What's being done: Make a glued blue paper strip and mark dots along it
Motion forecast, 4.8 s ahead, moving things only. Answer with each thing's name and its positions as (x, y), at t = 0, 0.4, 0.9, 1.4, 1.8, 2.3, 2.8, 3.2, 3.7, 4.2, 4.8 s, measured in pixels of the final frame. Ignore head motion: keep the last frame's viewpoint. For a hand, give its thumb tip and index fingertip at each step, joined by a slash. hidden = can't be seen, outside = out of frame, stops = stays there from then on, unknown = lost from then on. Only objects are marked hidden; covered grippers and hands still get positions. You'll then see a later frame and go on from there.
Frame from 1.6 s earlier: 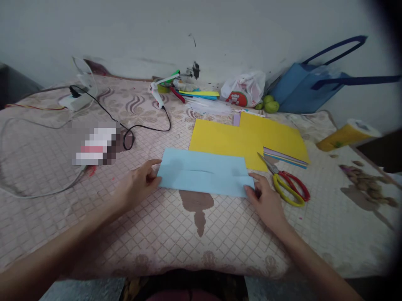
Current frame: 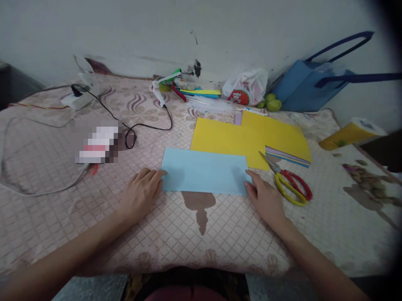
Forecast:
left hand: (163, 183)/(167, 176) (164, 187)/(158, 160) (163, 182)/(157, 185) (161, 181)/(163, 168) (163, 183)/(165, 172) (169, 192)/(197, 190) (171, 193)/(195, 189) (167, 191)/(194, 190) (192, 209)/(198, 189) (201, 216)/(208, 189) (202, 215)/(211, 192)
right hand: (248, 184)/(247, 173) (252, 182)/(253, 170) (252, 188)/(252, 189) (247, 184)/(252, 188) (247, 183)/(251, 173) (250, 185)/(248, 173) (251, 186)/(247, 174) (255, 188)/(253, 176) (254, 188)/(251, 177) (255, 187)/(252, 179) (252, 192)/(246, 178)

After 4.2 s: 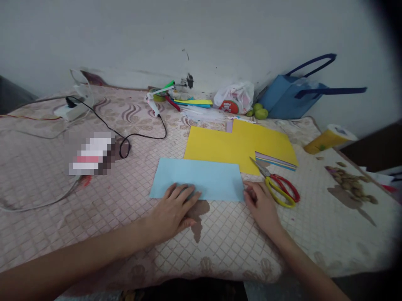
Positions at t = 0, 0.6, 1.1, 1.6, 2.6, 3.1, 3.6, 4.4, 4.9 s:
light blue paper sheet: (199, 179) (198, 180) (199, 180) (199, 182) (199, 179) (216, 182) (206, 187) (208, 186) (207, 174)
left hand: (195, 224)/(201, 197) (196, 223)/(205, 199) (193, 222)/(203, 199) (147, 224)/(156, 197) (162, 196)/(173, 192) (188, 110)/(184, 114) (184, 134)/(212, 158) (209, 182)/(208, 177) (209, 183)/(203, 171)
right hand: (246, 192)/(243, 184) (243, 197)/(237, 184) (206, 227)/(205, 196) (244, 221)/(242, 198) (237, 199)/(218, 190) (259, 185)/(261, 198) (272, 154)/(256, 146) (235, 148)/(232, 151) (220, 178)/(220, 184)

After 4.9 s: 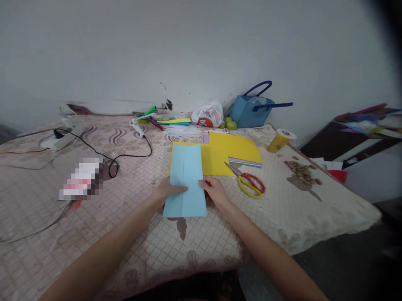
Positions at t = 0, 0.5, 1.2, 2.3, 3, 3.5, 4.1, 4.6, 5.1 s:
scissors with red and yellow handles: (244, 178) (244, 178) (244, 178) (244, 179) (226, 170) (205, 165) (203, 168) (210, 165) (210, 170)
left hand: (188, 187)/(185, 179) (184, 182)/(174, 167) (218, 192)/(224, 194) unknown
right hand: (198, 182)/(199, 187) (236, 169)/(232, 177) (222, 167)/(213, 171) (246, 186)/(250, 181) (218, 179)/(220, 179) (199, 175)/(204, 172) (197, 177)/(202, 173) (200, 173)/(205, 171) (203, 172)/(205, 175)

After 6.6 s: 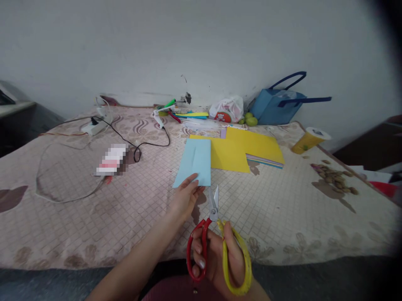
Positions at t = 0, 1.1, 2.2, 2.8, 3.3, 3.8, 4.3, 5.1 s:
light blue paper sheet: (195, 164) (192, 165) (191, 165) (190, 165) (190, 166) (190, 166) (190, 167) (188, 169)
scissors with red and yellow handles: (215, 230) (209, 224) (208, 224) (208, 224) (209, 223) (208, 221) (208, 218) (207, 215)
left hand: (199, 181)/(197, 175) (200, 185)/(199, 184) (200, 185)/(197, 184) (199, 185)/(196, 184) unknown
right hand: (227, 221)/(200, 238) (220, 215)/(196, 231) (216, 217)/(196, 235) (217, 217)/(198, 238) (219, 215)/(197, 234) (219, 214)/(197, 234) (221, 210)/(197, 230) (220, 208)/(196, 228)

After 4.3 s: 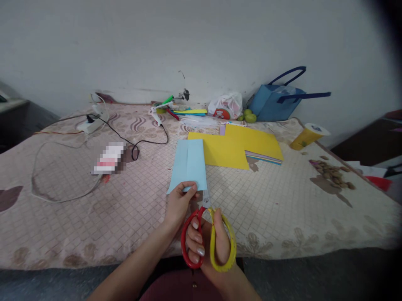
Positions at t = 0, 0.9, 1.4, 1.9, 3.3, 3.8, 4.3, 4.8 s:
light blue paper sheet: (188, 165) (186, 166) (185, 167) (184, 167) (183, 169) stops
scissors with red and yellow handles: (207, 215) (206, 212) (205, 209) (204, 207) (201, 203) stops
left hand: (197, 187)/(195, 185) (196, 187)/(193, 187) (194, 189)/(191, 188) (192, 189)/(189, 188) (188, 193)/(186, 191) (186, 194)/(184, 193) (183, 191)/(182, 193) (182, 193)/(183, 194)
right hand: (220, 207)/(196, 228) (219, 205)/(195, 226) (217, 202)/(195, 222) (213, 199)/(195, 219) (211, 194)/(193, 212) (210, 192)/(191, 211) stops

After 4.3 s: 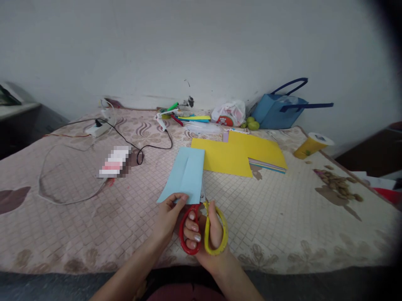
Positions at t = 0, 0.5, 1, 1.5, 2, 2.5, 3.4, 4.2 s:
light blue paper sheet: (186, 176) (185, 177) (181, 176) (196, 186) (196, 186) (196, 186) (195, 185) (196, 183)
scissors with red and yellow handles: (203, 208) (202, 208) (214, 237) (256, 204) (266, 205) (271, 206) (266, 210) (267, 213)
left hand: (187, 197)/(186, 199) (187, 199)/(187, 200) (179, 197)/(177, 198) (157, 189)/(162, 184) (214, 194)/(213, 185) (217, 192)/(213, 182) (214, 187)/(216, 179) (231, 199)/(242, 196)
right hand: (213, 200)/(194, 218) (213, 199)/(194, 218) (223, 227)/(201, 258) (253, 210)/(254, 199) (267, 212)/(264, 199) (273, 215)/(270, 203) (269, 219)/(266, 207) (271, 220)/(268, 209)

